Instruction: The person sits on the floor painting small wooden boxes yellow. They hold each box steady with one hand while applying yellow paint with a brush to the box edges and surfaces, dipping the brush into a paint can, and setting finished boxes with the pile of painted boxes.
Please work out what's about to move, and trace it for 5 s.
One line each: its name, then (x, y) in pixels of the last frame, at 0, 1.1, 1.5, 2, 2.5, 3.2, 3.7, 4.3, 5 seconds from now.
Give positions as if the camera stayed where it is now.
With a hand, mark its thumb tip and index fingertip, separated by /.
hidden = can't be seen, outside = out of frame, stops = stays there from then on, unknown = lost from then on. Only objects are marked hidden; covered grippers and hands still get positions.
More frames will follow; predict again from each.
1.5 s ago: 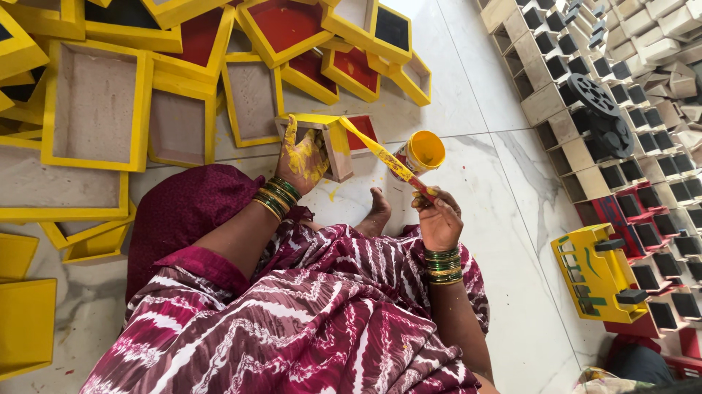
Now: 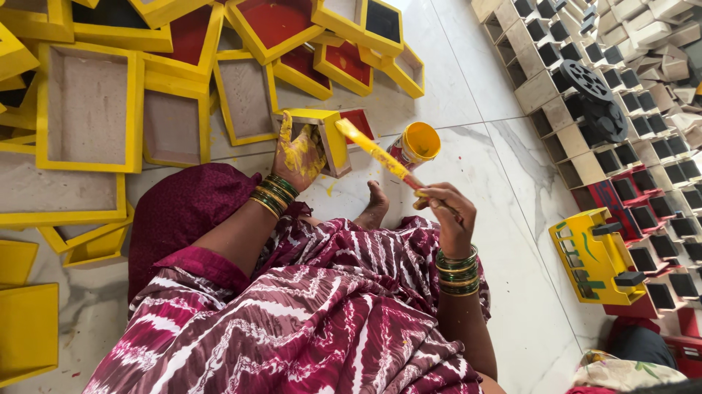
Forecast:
small wooden box with yellow sides: (317, 139) (311, 130) (312, 129) (314, 133) (317, 136) (319, 137) (313, 132) (311, 134) (333, 144)
red-handled paintbrush coated in yellow: (389, 163) (402, 196) (389, 191) (390, 169) (388, 168) (389, 164) (402, 201) (384, 189) (416, 182)
left hand: (284, 115)/(322, 117) (274, 109)/(314, 107) (271, 110)/(313, 107) (280, 111)/(320, 110) (285, 113)/(326, 112) (283, 113)/(324, 113) (280, 111)/(320, 111) (275, 110)/(317, 110) (282, 117)/(334, 121)
right hand: (434, 203)/(422, 191) (443, 225)/(427, 216) (427, 221)/(413, 214) (423, 215)/(414, 205) (417, 215)/(408, 204) (419, 206)/(411, 195) (436, 224)/(422, 216) (413, 219)/(402, 209) (444, 215)/(434, 204)

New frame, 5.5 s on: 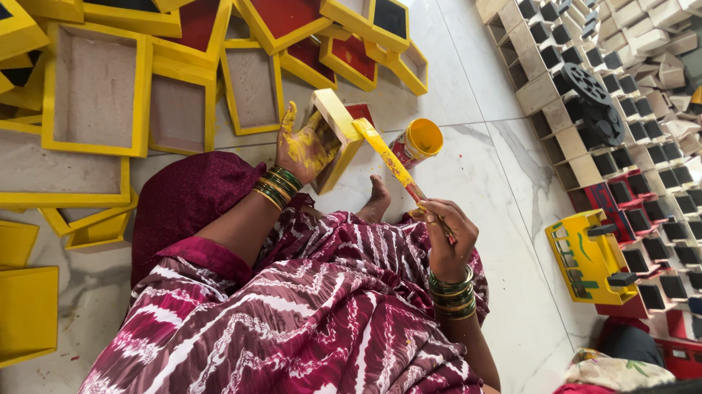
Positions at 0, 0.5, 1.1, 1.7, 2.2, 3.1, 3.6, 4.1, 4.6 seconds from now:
small wooden box with yellow sides: (332, 138) (324, 115) (317, 112) (317, 110) (315, 119) (308, 106) (301, 99) (300, 99) (293, 93)
red-handled paintbrush coated in yellow: (401, 175) (393, 181) (391, 186) (390, 192) (377, 180) (377, 191) (373, 193) (371, 170) (370, 201)
left hand: (288, 108)/(329, 110) (293, 107)/(326, 98) (298, 107)/(325, 99) (289, 102)/(318, 96) (267, 95)/(305, 88) (243, 93)/(287, 82) (239, 89)/(282, 73) (234, 89)/(279, 71) (222, 85)/(271, 64)
right hand: (431, 214)/(422, 204) (421, 221)/(413, 211) (426, 223)/(416, 213) (425, 228)/(416, 220) (406, 219)/(399, 209) (407, 229)/(399, 218) (401, 221)/(393, 213) (404, 219)/(398, 210) (389, 230)/(384, 221)

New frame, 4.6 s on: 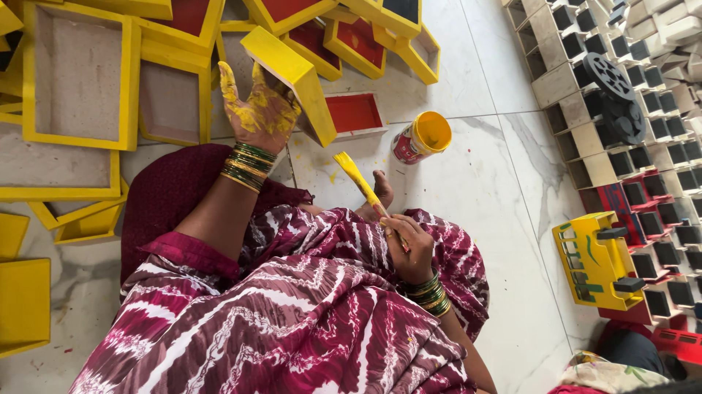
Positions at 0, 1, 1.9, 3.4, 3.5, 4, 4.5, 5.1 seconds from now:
small wooden box with yellow sides: (294, 82) (301, 89) (311, 91) (317, 94) (317, 88) (314, 89) (317, 95) (324, 110)
red-handled paintbrush coated in yellow: (372, 198) (366, 190) (395, 167) (376, 176) (395, 171) (385, 175) (394, 180) (385, 158)
left hand: (218, 72)/(271, 50) (237, 76)/(283, 60) (260, 91)/(288, 93) (268, 79)/(309, 67) (269, 77)/(308, 63) (277, 81)/(312, 69) (281, 84)/(318, 76) (281, 82)/(321, 83)
right hand: (389, 229)/(385, 219) (389, 225)/(383, 216) (427, 220)/(421, 209) (406, 203)/(398, 195) (428, 207)/(420, 198) (421, 212)/(410, 203) (429, 220)/(421, 211) (413, 200)/(406, 191)

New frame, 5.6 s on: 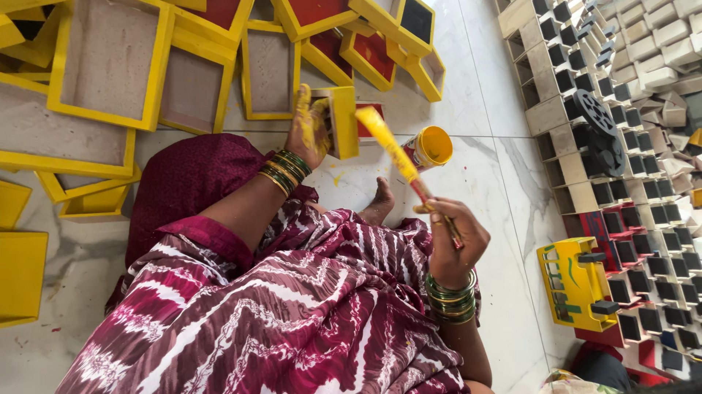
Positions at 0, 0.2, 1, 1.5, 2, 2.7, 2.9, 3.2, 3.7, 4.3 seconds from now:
small wooden box with yellow sides: (336, 121) (331, 130) (320, 98) (324, 93) (330, 97) (338, 108) (337, 103) (328, 98) (322, 115) (327, 120)
red-handled paintbrush coated in yellow: (408, 171) (414, 165) (395, 176) (425, 172) (412, 194) (397, 114) (395, 159) (415, 205) (441, 203) (427, 196)
left hand: (301, 94)/(333, 101) (291, 92)/(324, 99) (311, 97)/(329, 92) (313, 104)/(323, 89) (325, 126)/(325, 96) (338, 127)/(346, 109) (333, 127)/(330, 97) (317, 117)/(308, 87) (273, 84)/(314, 87) (294, 103)/(308, 86)
right hand: (435, 209)/(429, 201) (441, 210)/(434, 200) (424, 211)/(416, 201) (458, 215)/(450, 205) (453, 230)/(441, 219) (430, 150)/(421, 138) (432, 186)/(420, 177) (461, 236)/(445, 225) (481, 232)/(467, 222) (468, 225)/(454, 217)

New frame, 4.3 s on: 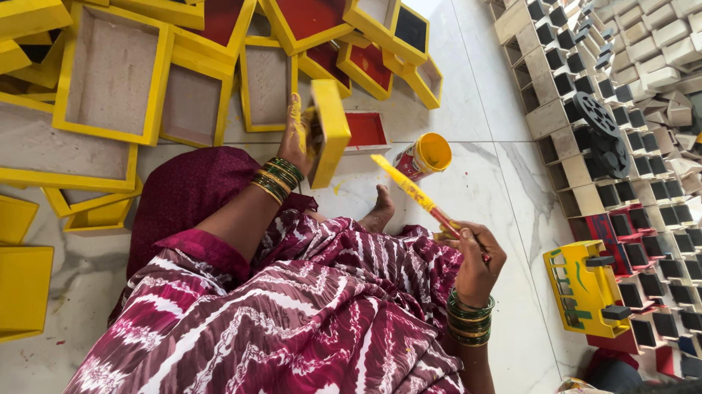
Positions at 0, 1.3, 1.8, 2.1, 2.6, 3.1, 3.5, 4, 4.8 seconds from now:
small wooden box with yellow sides: (326, 130) (325, 120) (325, 121) (325, 121) (329, 123) (339, 137) (340, 138) (331, 131) (352, 127)
red-handled paintbrush coated in yellow: (426, 202) (416, 199) (399, 217) (400, 202) (408, 203) (401, 170) (416, 159) (451, 189) (433, 188)
left hand: (293, 114)/(307, 98) (315, 127)/(310, 99) (320, 127)/(314, 99) (317, 125)/(316, 99) (319, 121)/(322, 100) (340, 139)/(342, 113) (330, 139)/(338, 114) (327, 133)/(326, 103) (383, 108)/(392, 85)
right hand: (468, 231)/(454, 223) (455, 234)/(439, 222) (436, 253)/(422, 240) (436, 240)/(422, 229) (443, 245)/(430, 232) (434, 203)/(422, 194) (449, 196)/(438, 186) (498, 225)/(484, 217) (473, 219)/(459, 212)

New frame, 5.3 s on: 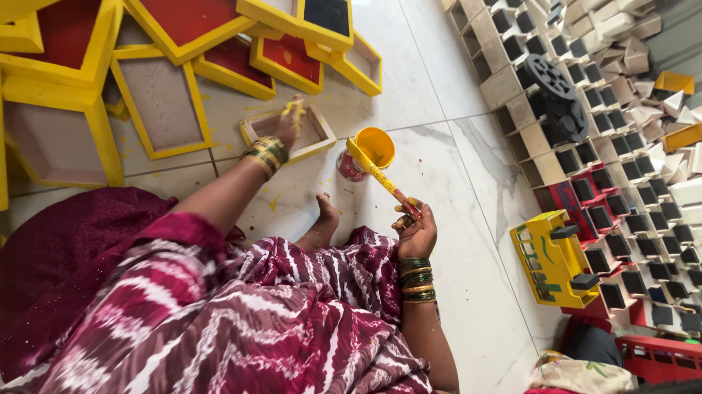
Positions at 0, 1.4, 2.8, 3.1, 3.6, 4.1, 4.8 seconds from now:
red-handled paintbrush coated in yellow: (387, 184) (342, 171) (328, 176) (300, 195) (308, 200) (310, 191) (344, 168)
left hand: (300, 87)/(308, 95) (274, 163)/(256, 143) (266, 163)/(263, 149) (267, 163)/(263, 148) (265, 162)/(262, 145) (261, 159)/(263, 149) (263, 160)/(267, 151)
right hand: (429, 207)/(412, 200) (354, 196)/(350, 194) (338, 207)/(333, 199) (319, 225)/(311, 217) (316, 220)/(312, 218) (317, 226)/(313, 215) (350, 194)/(347, 186)

